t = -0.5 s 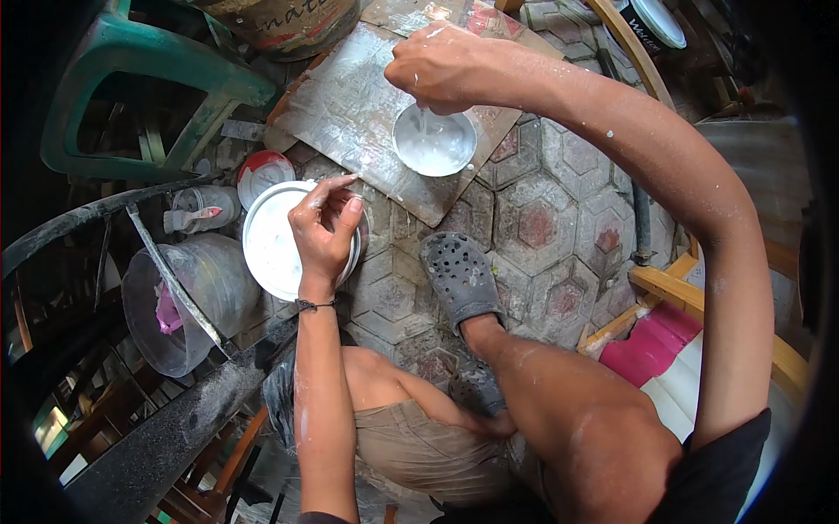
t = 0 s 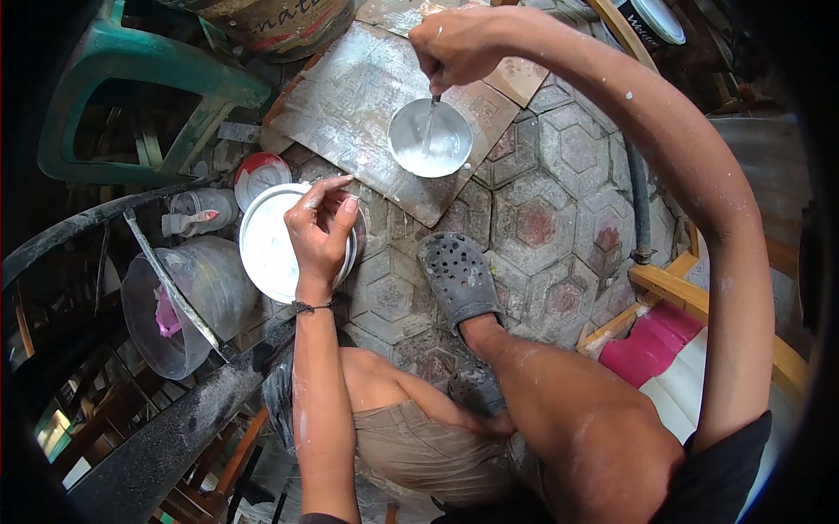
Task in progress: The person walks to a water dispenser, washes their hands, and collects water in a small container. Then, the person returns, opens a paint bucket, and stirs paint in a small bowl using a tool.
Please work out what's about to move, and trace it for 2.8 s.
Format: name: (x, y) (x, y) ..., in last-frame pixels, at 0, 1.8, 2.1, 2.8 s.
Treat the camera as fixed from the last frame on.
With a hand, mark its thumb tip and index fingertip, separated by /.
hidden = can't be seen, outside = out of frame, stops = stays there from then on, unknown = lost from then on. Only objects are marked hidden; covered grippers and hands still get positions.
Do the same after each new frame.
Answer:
long metal stirring tool: (430, 122) (455, 80) (460, 82) (408, 108)
right hand: (441, 89)/(448, 76) (481, 17)/(492, 17) (491, 15)/(495, 15) (405, 73)/(410, 59)

